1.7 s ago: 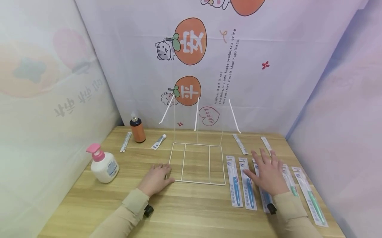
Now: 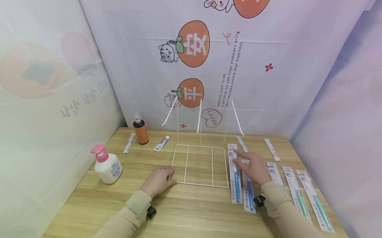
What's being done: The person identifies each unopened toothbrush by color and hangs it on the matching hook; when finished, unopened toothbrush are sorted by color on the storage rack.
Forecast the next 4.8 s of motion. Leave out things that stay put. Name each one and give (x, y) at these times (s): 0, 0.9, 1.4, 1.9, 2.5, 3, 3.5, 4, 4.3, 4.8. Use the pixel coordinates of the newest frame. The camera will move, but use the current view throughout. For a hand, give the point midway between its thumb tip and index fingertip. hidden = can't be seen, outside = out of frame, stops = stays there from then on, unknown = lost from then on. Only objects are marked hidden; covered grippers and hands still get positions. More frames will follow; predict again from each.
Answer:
blue toothbrush in packaging: (235, 174) (206, 161) (198, 156) (198, 144) (199, 128) (199, 122) stops
right hand: (237, 155) (211, 147) (202, 144) (203, 133) (205, 115) (204, 110) (205, 110) (206, 110) (206, 111) (223, 127)

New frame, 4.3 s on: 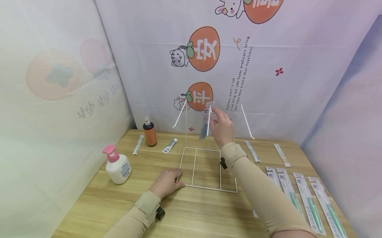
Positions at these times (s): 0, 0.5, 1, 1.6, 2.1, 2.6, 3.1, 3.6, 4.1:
blue toothbrush in packaging: (258, 189) (258, 189) (258, 189) (261, 194) (262, 193) (261, 193) (263, 191) (260, 186) (241, 174)
right hand: (215, 114) (232, 130) (260, 157) (262, 173) (260, 174) (259, 174) (260, 171) (256, 164) (235, 152)

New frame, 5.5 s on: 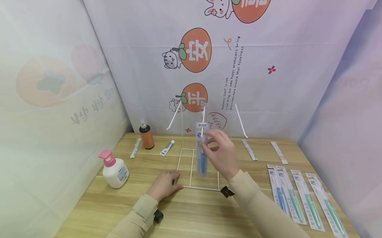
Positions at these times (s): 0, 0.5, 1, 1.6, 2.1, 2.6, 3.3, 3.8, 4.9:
blue toothbrush in packaging: (202, 150) (201, 135) (202, 130) stops
right hand: (206, 139) (208, 124) (208, 120) (208, 120) (209, 120) (215, 129) (260, 148) (276, 164) (276, 174)

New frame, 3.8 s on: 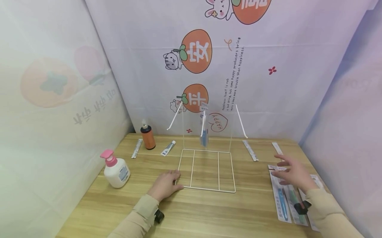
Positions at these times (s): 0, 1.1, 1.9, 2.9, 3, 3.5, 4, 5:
blue toothbrush in packaging: (279, 193) (280, 194) (278, 193) (258, 180) (250, 176) (212, 164) (202, 161) (203, 136)
right hand: (277, 165) (277, 175) (277, 174) (258, 158) (251, 155) (213, 149) (204, 146) (208, 125)

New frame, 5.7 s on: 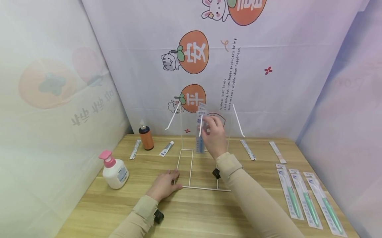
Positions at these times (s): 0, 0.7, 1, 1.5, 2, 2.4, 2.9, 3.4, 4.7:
green toothbrush in packaging: (289, 192) (289, 192) (289, 192) (289, 192) (289, 192) (292, 192) (291, 191) (290, 191) (280, 170)
right hand: (205, 124) (207, 124) (216, 130) (250, 140) (279, 157) (288, 171) (288, 173) (285, 172) (260, 151)

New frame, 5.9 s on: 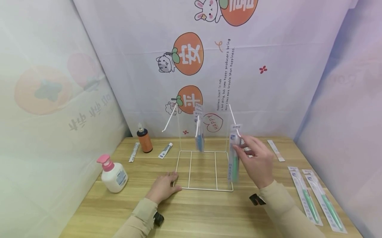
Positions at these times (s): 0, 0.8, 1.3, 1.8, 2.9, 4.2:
green toothbrush in packaging: (235, 154) (230, 131) (229, 127) stops
right hand: (240, 141) (235, 120) (234, 116) (233, 116) (245, 124) (300, 172)

